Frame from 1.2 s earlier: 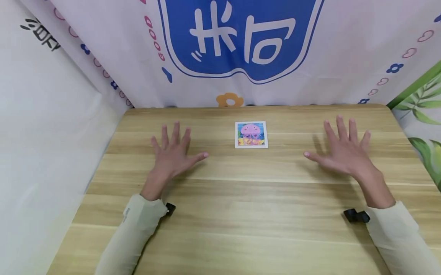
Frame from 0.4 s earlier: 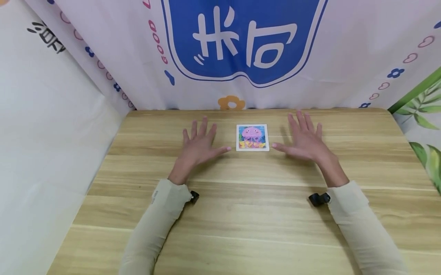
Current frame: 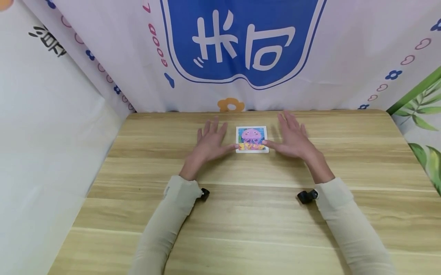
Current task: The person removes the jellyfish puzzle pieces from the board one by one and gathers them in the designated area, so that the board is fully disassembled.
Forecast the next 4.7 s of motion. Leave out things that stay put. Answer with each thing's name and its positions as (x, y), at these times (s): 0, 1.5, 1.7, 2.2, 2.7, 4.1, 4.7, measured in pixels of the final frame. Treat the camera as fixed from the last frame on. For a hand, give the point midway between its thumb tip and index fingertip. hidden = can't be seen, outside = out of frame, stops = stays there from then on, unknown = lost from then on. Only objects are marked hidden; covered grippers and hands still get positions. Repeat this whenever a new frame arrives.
left hand: (226, 133) (235, 142) stops
right hand: (265, 126) (244, 131) (243, 132) (240, 130) stops

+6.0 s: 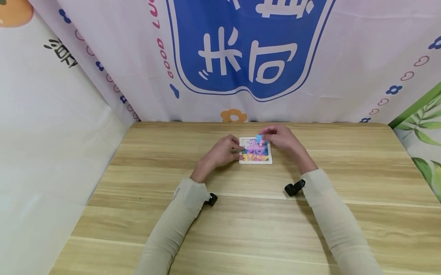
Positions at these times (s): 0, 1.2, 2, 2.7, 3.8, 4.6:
light blue and pink corner puzzle piece: (260, 140) (281, 142) (283, 143) (283, 144) hidden hidden
right hand: (255, 136) (276, 137) (277, 139) (277, 140) (250, 139) (246, 143)

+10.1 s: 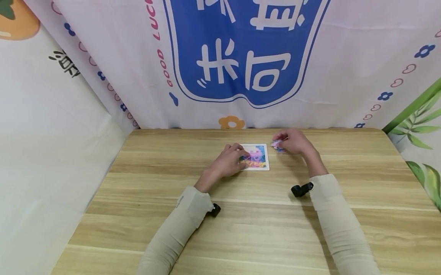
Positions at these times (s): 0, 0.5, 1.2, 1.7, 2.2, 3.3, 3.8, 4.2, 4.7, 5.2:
pink jellyfish face puzzle piece: (277, 144) (292, 145) (294, 149) stops
right hand: (270, 143) (286, 144) (287, 148) (284, 145) (274, 143) (256, 148) stops

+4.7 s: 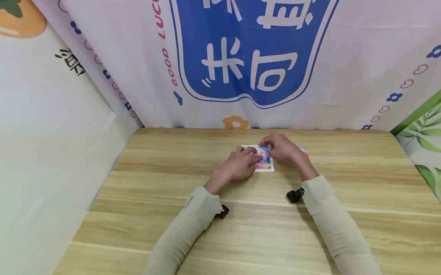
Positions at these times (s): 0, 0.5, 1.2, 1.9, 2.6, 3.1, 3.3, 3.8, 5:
blue and pink corner puzzle piece: (265, 150) (264, 149) (267, 149) (286, 149) (302, 147) (312, 150) (313, 151) (312, 152) hidden
right hand: (259, 149) (258, 147) (262, 146) (279, 144) (297, 142) (306, 145) (307, 146) (306, 148) (287, 146)

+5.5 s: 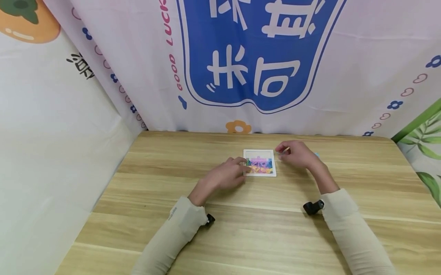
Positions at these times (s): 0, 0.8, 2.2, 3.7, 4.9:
green, blue and purple edge puzzle piece: (250, 162) (250, 162) (252, 161) (268, 162) (288, 164)
right hand: (271, 155) (249, 158) (248, 160) (262, 158) (282, 162)

